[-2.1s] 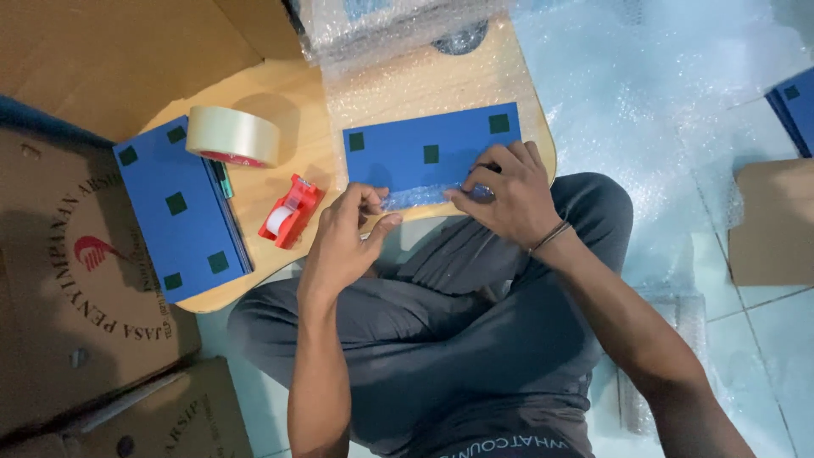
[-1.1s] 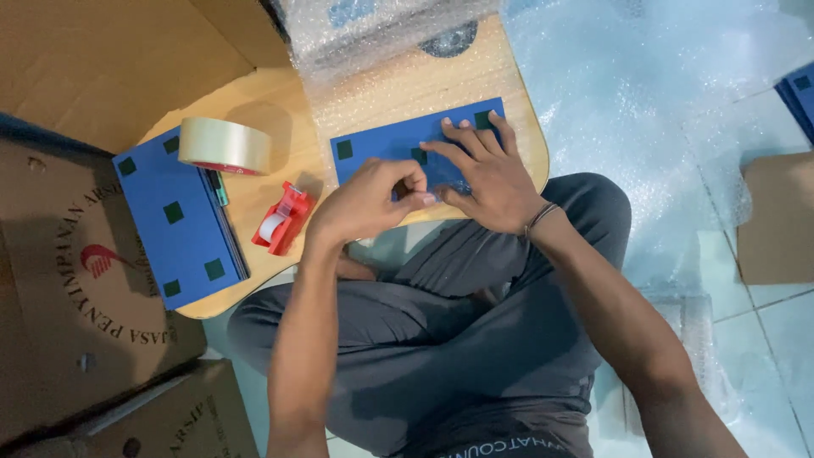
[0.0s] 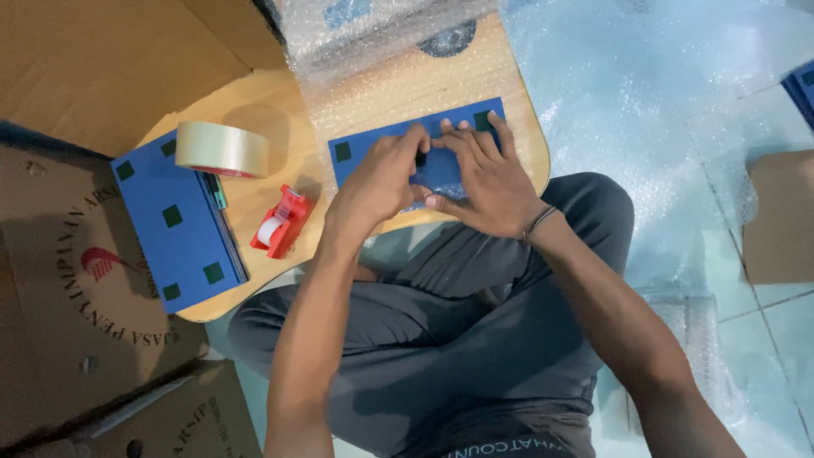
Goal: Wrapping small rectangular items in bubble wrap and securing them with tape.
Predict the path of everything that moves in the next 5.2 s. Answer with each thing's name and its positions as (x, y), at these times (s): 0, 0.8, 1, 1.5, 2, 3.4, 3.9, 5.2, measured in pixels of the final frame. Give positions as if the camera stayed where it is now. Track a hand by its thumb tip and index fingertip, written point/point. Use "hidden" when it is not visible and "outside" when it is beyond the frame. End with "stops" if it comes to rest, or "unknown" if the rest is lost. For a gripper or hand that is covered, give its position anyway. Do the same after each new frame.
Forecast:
blue rectangular panel with dark squares: (420, 155) (422, 158) (420, 159) (418, 159) (418, 161) (437, 229) (438, 223) (438, 192)
clear bubble wrap sheet: (410, 92) (411, 93) (411, 91) (405, 90) (406, 94) (420, 130) stops
left hand: (424, 197)/(423, 155) (423, 179)/(412, 158) (421, 176)/(408, 157) (425, 182)/(400, 181) (417, 168)/(392, 168) (390, 268)/(408, 259) (395, 246)/(409, 241) (389, 159)/(393, 152)
right hand: (422, 204)/(437, 143) (422, 206)/(435, 142) (422, 207)/(434, 144) (420, 209)/(436, 146) (421, 208)/(435, 148) (497, 261)/(473, 239) (494, 236)/(488, 231) (471, 150)/(465, 135)

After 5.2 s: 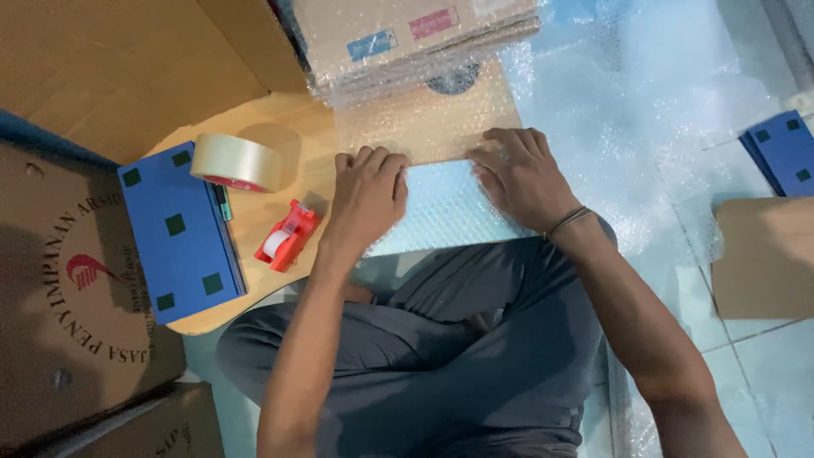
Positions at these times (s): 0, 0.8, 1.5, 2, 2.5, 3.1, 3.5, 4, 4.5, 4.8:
blue rectangular panel with dark squares: (445, 207) (444, 218) (439, 219) (441, 210) (442, 208) (439, 210) (440, 220) (436, 213) (426, 212) (415, 214)
clear bubble wrap sheet: (432, 146) (429, 164) (437, 184) (445, 204) (442, 208) (439, 210) (440, 220) (436, 213) (426, 212) (415, 214)
left hand: (403, 174)/(406, 168) (378, 156)/(353, 137) (356, 176)/(366, 164) (356, 254)/(385, 244) (370, 256)/(383, 245) (379, 258)/(381, 247) (370, 266)/(382, 259) (356, 237)/(370, 230) (353, 221)/(355, 211) (343, 221)/(352, 213)
right hand: (477, 171)/(472, 157) (476, 179)/(470, 151) (476, 179)/(487, 153) (494, 170)/(530, 150) (482, 260)/(499, 208) (491, 249)/(477, 230) (499, 254)/(479, 240) (515, 202)/(500, 192) (516, 179)/(480, 174) (447, 206)/(441, 185)

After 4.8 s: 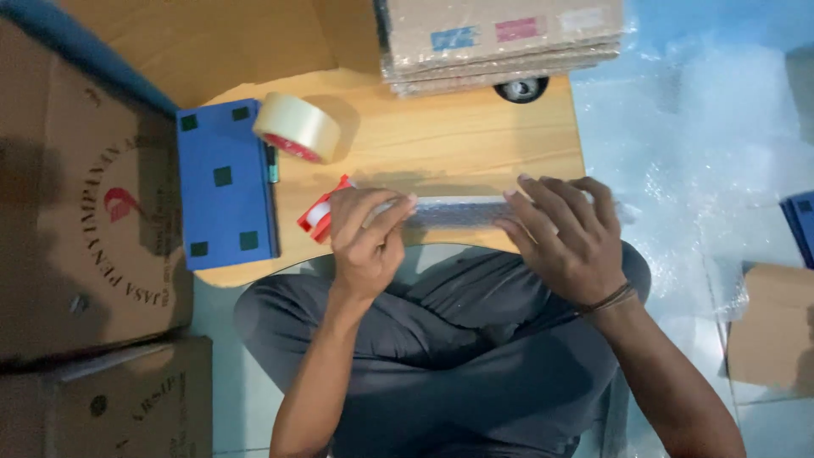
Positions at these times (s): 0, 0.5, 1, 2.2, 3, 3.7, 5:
blue rectangular panel with dark squares: (477, 211) (492, 216) (494, 210) (524, 225) (517, 220) (520, 234) (524, 248)
clear bubble wrap sheet: (477, 211) (492, 216) (494, 210) (524, 225) (517, 220) (520, 234) (525, 245)
red tape dispenser: (323, 212) (346, 211) (370, 311) (499, 190) (504, 203) (498, 211) (506, 215)
left hand: (407, 203)/(419, 197) (362, 229)/(332, 194) (379, 329)/(361, 270) (503, 206)/(491, 217) (483, 214)/(482, 220) (471, 223)/(476, 233) (507, 235)/(498, 246)
right hand: (505, 211)/(508, 189) (504, 203)/(498, 199) (507, 206)/(504, 204) (564, 187)/(551, 173) (596, 219)/(584, 209) (594, 222)/(620, 221) (558, 200)/(578, 192)

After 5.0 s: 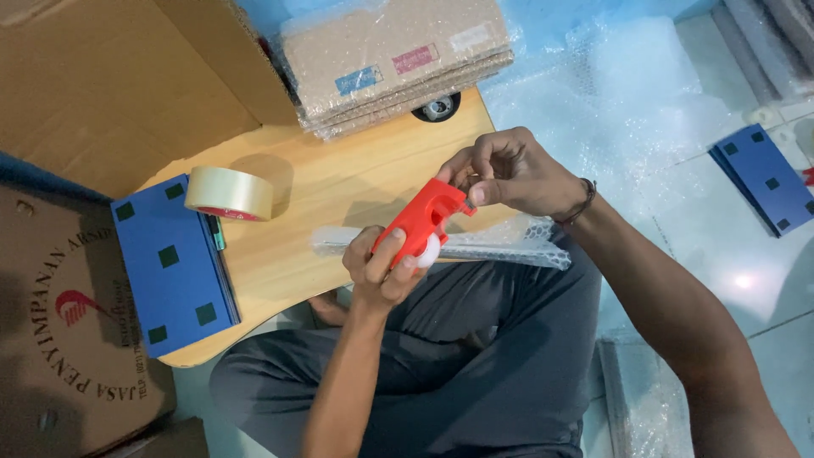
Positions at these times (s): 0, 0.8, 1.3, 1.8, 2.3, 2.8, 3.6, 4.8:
blue rectangular panel with dark squares: (448, 248) (427, 229) (424, 218) (415, 222) (420, 219) (435, 218) (401, 226) (405, 209)
clear bubble wrap sheet: (448, 246) (426, 227) (423, 216) (415, 219) (420, 217) (435, 218) (401, 226) (405, 209)
red tape dispenser: (424, 223) (400, 198) (295, 235) (281, 268) (275, 258) stops
left hand: (434, 240)/(419, 254) (406, 215)/(386, 228) (323, 250)/(256, 253) (302, 273)/(256, 276) (439, 263)/(406, 223) (455, 224)/(449, 230) (406, 255)/(407, 231) (394, 273)/(402, 250)
right hand: (470, 196)/(488, 183) (476, 257)/(487, 177) (471, 208)/(489, 187) (472, 206)/(483, 199) (468, 206)/(478, 199) (472, 215)/(462, 208) (451, 236)/(443, 208) (437, 241)/(421, 231)

